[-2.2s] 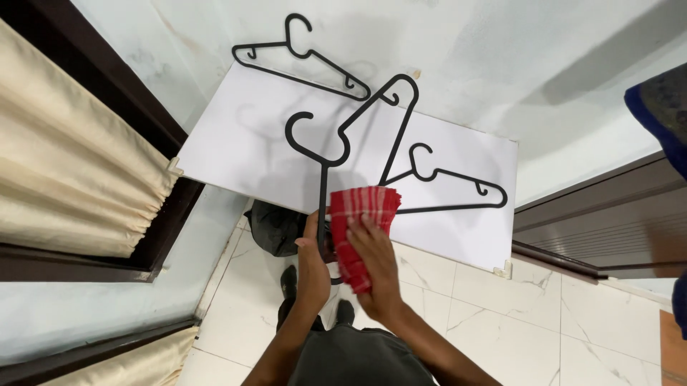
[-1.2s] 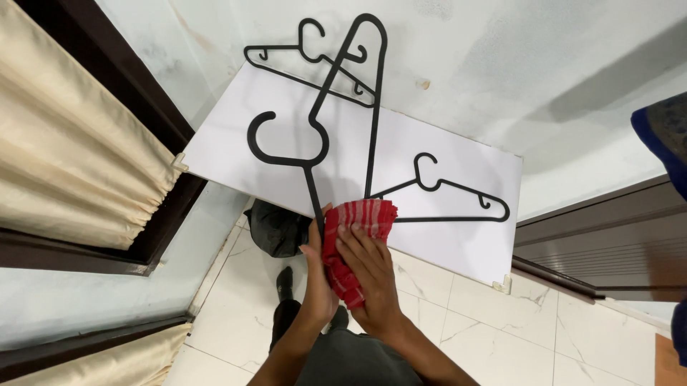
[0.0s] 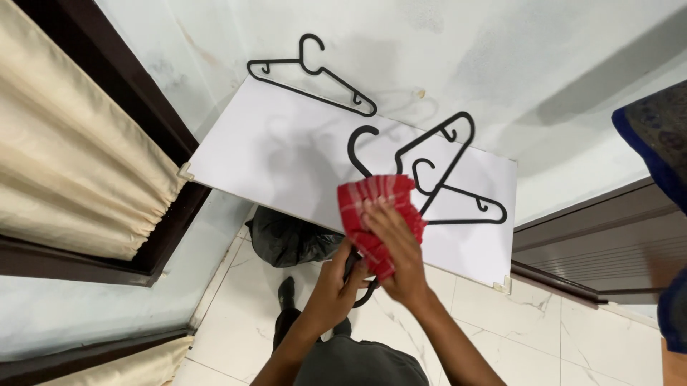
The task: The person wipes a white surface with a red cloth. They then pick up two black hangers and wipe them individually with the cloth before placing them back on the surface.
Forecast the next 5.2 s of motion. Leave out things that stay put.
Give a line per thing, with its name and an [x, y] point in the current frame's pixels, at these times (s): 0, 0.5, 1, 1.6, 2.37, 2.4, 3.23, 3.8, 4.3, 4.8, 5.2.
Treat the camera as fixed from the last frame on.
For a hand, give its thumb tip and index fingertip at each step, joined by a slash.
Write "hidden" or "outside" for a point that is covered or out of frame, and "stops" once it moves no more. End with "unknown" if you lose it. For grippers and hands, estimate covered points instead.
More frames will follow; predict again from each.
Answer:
red checked cloth: [378, 220] [446, 181] [393, 209] [390, 158] [417, 161] [416, 164] [435, 177] [488, 162] [509, 182] [490, 207] [424, 232]
black plastic hanger: [410, 202] [414, 210] [387, 207] [410, 226] [408, 218] [409, 218] [414, 225] [413, 226] [411, 228] [427, 230] [391, 198]
left hand: [365, 261]/[361, 227] [365, 268]/[361, 232] [355, 263]/[348, 228] [363, 282]/[358, 243] [357, 276]/[358, 237] [356, 276]/[358, 237] [357, 280]/[359, 242] [347, 288]/[350, 249] [345, 282]/[349, 248] [353, 272]/[353, 242] [335, 265]/[356, 240]
right hand: [354, 261]/[361, 217] [435, 218]/[443, 184] [405, 210]/[396, 197] [379, 195]/[375, 149] [405, 191]/[406, 164] [407, 190]/[409, 161] [425, 207]/[430, 179] [482, 192]/[480, 163] [519, 185]/[519, 163] [520, 202]/[513, 189] [452, 255]/[465, 237]

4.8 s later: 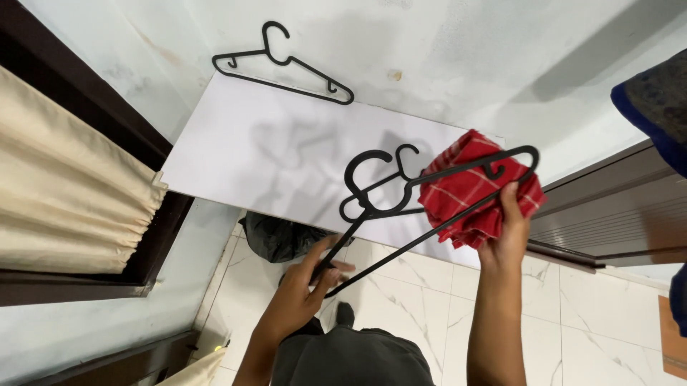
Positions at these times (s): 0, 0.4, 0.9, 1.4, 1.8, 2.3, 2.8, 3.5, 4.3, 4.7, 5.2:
red checked cloth: [479, 191] [410, 222] [323, 264] [353, 213] [349, 217] [345, 214] [334, 251] [332, 287] [407, 173] [396, 200] [430, 136]
black plastic hanger: [414, 220] [374, 189] [313, 207] [325, 197] [327, 193] [366, 208] [369, 197] [357, 205] [355, 202] [353, 190] [382, 206]
left hand: [339, 269]/[338, 237] [318, 265]/[340, 236] [292, 281]/[292, 258] [279, 266]/[300, 234] [290, 253]/[301, 223] [324, 260]/[328, 231] [300, 263]/[320, 258] [291, 253]/[312, 233] [298, 252]/[311, 230] [294, 254]/[304, 230] [321, 267]/[329, 243]
right hand: [509, 185]/[501, 170] [439, 246]/[453, 225] [330, 294]/[321, 282] [345, 250]/[342, 231] [347, 242]/[344, 226] [335, 250]/[327, 217] [323, 296]/[317, 259] [346, 328]/[318, 317] [403, 201]/[398, 175] [388, 218]/[388, 207] [442, 160]/[436, 133]

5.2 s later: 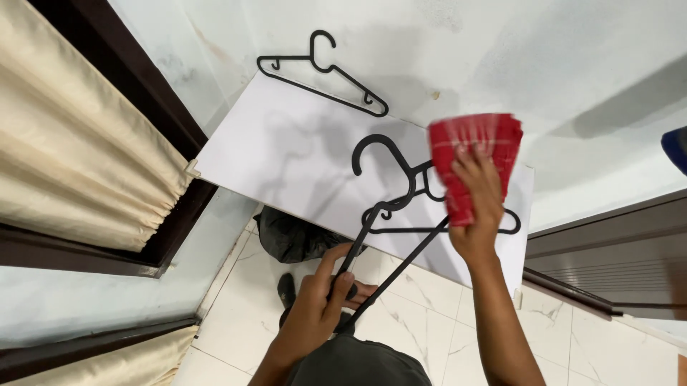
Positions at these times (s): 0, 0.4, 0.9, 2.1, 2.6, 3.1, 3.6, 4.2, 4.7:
red checked cloth: [473, 159] [464, 166] [480, 153] [406, 158] [362, 191] [381, 177] [404, 173] [381, 178] [381, 178]
black plastic hanger: [416, 220] [410, 218] [417, 214] [409, 230] [377, 236] [330, 212] [236, 162] [305, 118] [320, 121]
left hand: [351, 271]/[358, 249] [342, 268]/[351, 246] [351, 266]/[358, 244] [356, 272]/[359, 249] [338, 280]/[343, 255] [280, 268]/[283, 246] [213, 228]/[213, 212] [300, 173]/[303, 153] [273, 96]/[255, 76]
right hand: [481, 183]/[481, 156] [455, 197]/[445, 166] [471, 186]/[471, 148] [403, 199]/[398, 160] [355, 216]/[347, 188] [387, 187]/[385, 173] [377, 198]/[388, 168] [299, 195]/[306, 173] [381, 177]/[369, 175]

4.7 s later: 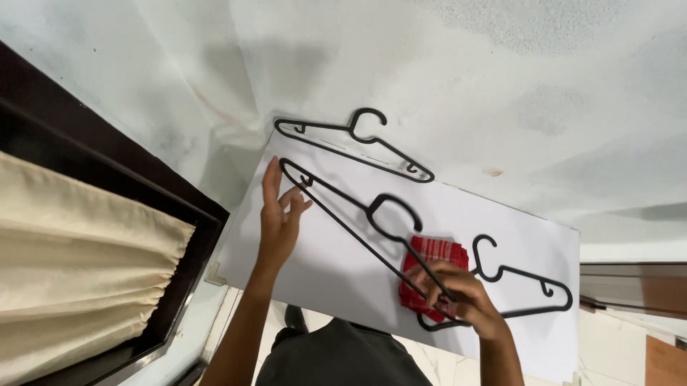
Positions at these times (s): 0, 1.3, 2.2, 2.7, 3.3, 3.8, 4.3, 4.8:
red checked cloth: [434, 274] [434, 274] [434, 274] [434, 274] [434, 274] [437, 263] [513, 263] [559, 347]
black plastic hanger: [372, 241] [337, 141] [344, 141] [345, 140] [357, 136] stops
black plastic hanger: [496, 296] [496, 296] [496, 296] [496, 296] [496, 296] [496, 296] [496, 296] [482, 282]
left hand: [300, 193]/[270, 161] [284, 135]/[259, 122] [295, 123]/[289, 115] [299, 119]/[293, 115] [306, 132]/[301, 122] [403, 244]/[403, 235] [415, 274]/[410, 258] [426, 290]/[421, 276]
right hand: [453, 311]/[436, 305] [398, 157]/[401, 150] [422, 174]/[425, 169] [423, 172]/[424, 172] [457, 187]/[459, 183] [400, 301]/[424, 242] [519, 265]/[519, 258] [578, 358]/[570, 334]

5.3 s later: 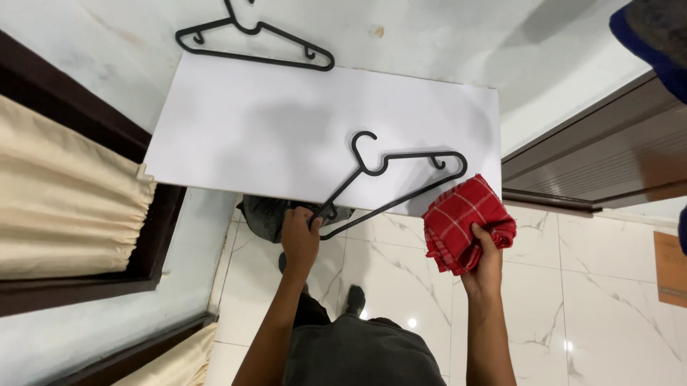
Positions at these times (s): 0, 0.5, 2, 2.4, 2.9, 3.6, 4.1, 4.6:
red checked cloth: [468, 224] [450, 232] [354, 264] [356, 280] [362, 248] [473, 182] [434, 215] [408, 256]
black plastic hanger: [384, 190] [376, 220] [348, 179] [342, 176] [338, 169] [395, 199] [403, 214] [413, 215]
left hand: [320, 220]/[311, 217] [327, 281]/[338, 241] [306, 253]/[340, 224] [306, 242]/[331, 214] [320, 244]/[332, 220] [342, 255]/[356, 235] [343, 264]/[360, 246] [343, 269]/[360, 253]
right hand: [475, 226]/[477, 211] [448, 248]/[450, 237] [352, 308]/[344, 269] [345, 326]/[339, 280] [364, 276]/[360, 246] [461, 207]/[464, 179] [421, 236]/[427, 217] [398, 275]/[403, 261]

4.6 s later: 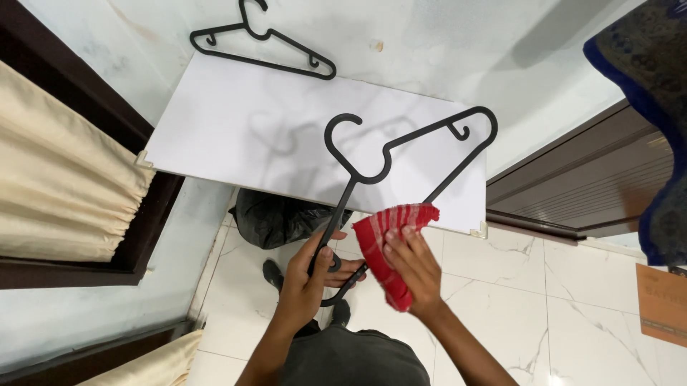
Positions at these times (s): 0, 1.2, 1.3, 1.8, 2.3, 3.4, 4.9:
red checked cloth: [391, 247] [515, 179] [469, 188] [387, 244] [386, 170] [335, 257] [420, 204]
black plastic hanger: [393, 197] [442, 225] [441, 222] [423, 216] [405, 225] [393, 204] [387, 193]
left hand: [326, 244]/[344, 235] [371, 263]/[386, 256] [369, 261]/[384, 252] [354, 253]/[368, 238] [349, 266]/[363, 251] [282, 254]/[324, 238] [325, 237]/[338, 241]
right hand: [379, 262]/[384, 246] [495, 209]/[503, 171] [464, 214]/[466, 175] [388, 282]/[383, 244] [373, 207]/[371, 161] [323, 297]/[315, 256] [451, 205]/[435, 190]

